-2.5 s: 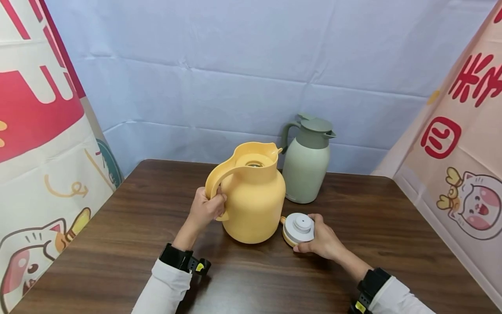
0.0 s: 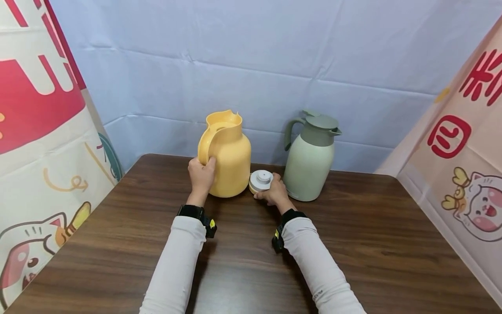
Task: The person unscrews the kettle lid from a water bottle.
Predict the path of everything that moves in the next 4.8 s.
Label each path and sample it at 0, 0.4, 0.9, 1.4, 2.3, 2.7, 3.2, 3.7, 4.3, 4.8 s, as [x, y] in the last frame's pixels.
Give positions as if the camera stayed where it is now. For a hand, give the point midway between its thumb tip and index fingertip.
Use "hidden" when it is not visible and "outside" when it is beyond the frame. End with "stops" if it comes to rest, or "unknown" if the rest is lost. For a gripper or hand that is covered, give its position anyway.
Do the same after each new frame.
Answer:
left hand: [216, 164] [213, 161] [214, 161] [214, 161] [214, 167] [217, 192] [230, 200] [249, 205] [260, 205] [270, 206]
right hand: [271, 184] [271, 186] [271, 185] [272, 184] [281, 189] [288, 190] [299, 189] [316, 184] [333, 163] [336, 146]

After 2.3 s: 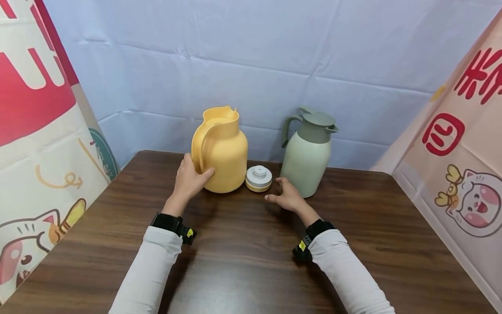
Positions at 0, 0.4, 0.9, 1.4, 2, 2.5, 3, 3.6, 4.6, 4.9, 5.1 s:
green kettle: [306, 160] [306, 160] [306, 160] [306, 160] [306, 160] [306, 160] [305, 160] [305, 160] [303, 164] [300, 167] [300, 170]
green lid with lever: [318, 119] [318, 119] [318, 119] [318, 119] [318, 119] [318, 119] [318, 119] [318, 119] [317, 124] [315, 126] [313, 128]
left hand: [211, 164] [214, 189] [227, 198] [245, 202] [257, 202] [266, 203] [272, 202] [277, 203] [268, 203] [261, 205] [258, 206]
right hand: [278, 186] [284, 187] [296, 186] [312, 182] [329, 161] [333, 143] [323, 135] [321, 138] [322, 142] [318, 146] [317, 149]

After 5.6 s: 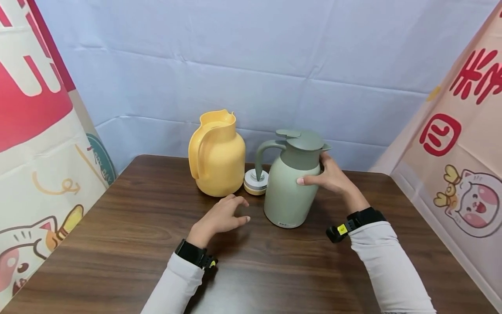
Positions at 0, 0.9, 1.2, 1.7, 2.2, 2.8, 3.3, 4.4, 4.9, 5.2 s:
green kettle: [293, 185] [282, 202] stops
green lid with lever: [304, 140] [292, 154] stops
left hand: [254, 212] [230, 217] [225, 218] [233, 205] [239, 194] [252, 185] [255, 180] [253, 187] stops
right hand: [308, 163] [297, 179] [294, 181] [300, 180] [308, 188] [317, 207] [321, 215] [323, 218] [324, 203] [323, 185]

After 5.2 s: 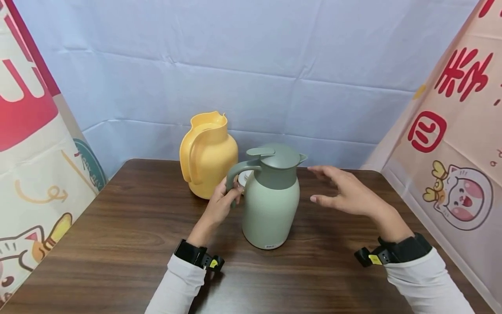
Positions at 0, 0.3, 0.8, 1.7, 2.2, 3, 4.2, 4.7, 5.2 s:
right hand: [316, 184] [314, 172] [298, 154] [276, 157] [269, 157] [273, 166] [270, 169] [275, 169] [294, 169]

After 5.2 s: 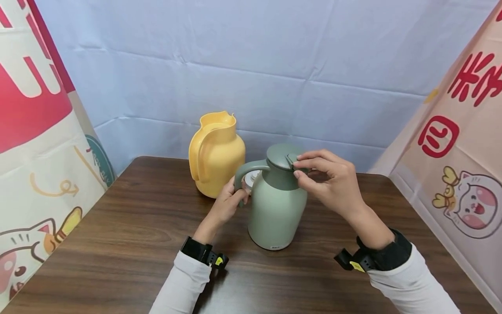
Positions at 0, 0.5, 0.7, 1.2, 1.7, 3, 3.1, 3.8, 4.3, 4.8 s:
right hand: [303, 171] [309, 171] [312, 171] [319, 164] [319, 159] [291, 139] [289, 140] [273, 154] [278, 162] [284, 166]

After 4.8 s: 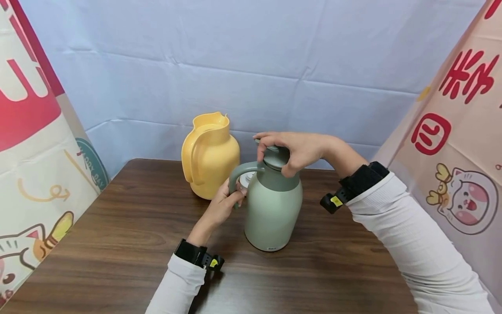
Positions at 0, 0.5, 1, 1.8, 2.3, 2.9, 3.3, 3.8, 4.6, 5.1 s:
green lid with lever: [279, 156] [278, 156] [279, 155] [278, 155] [277, 154] [278, 155] [283, 149] [290, 143] [324, 141] [330, 152]
right hand: [280, 166] [274, 167] [276, 150] [277, 157] [276, 156] [281, 159] [285, 151] [291, 142] [323, 141] [329, 152]

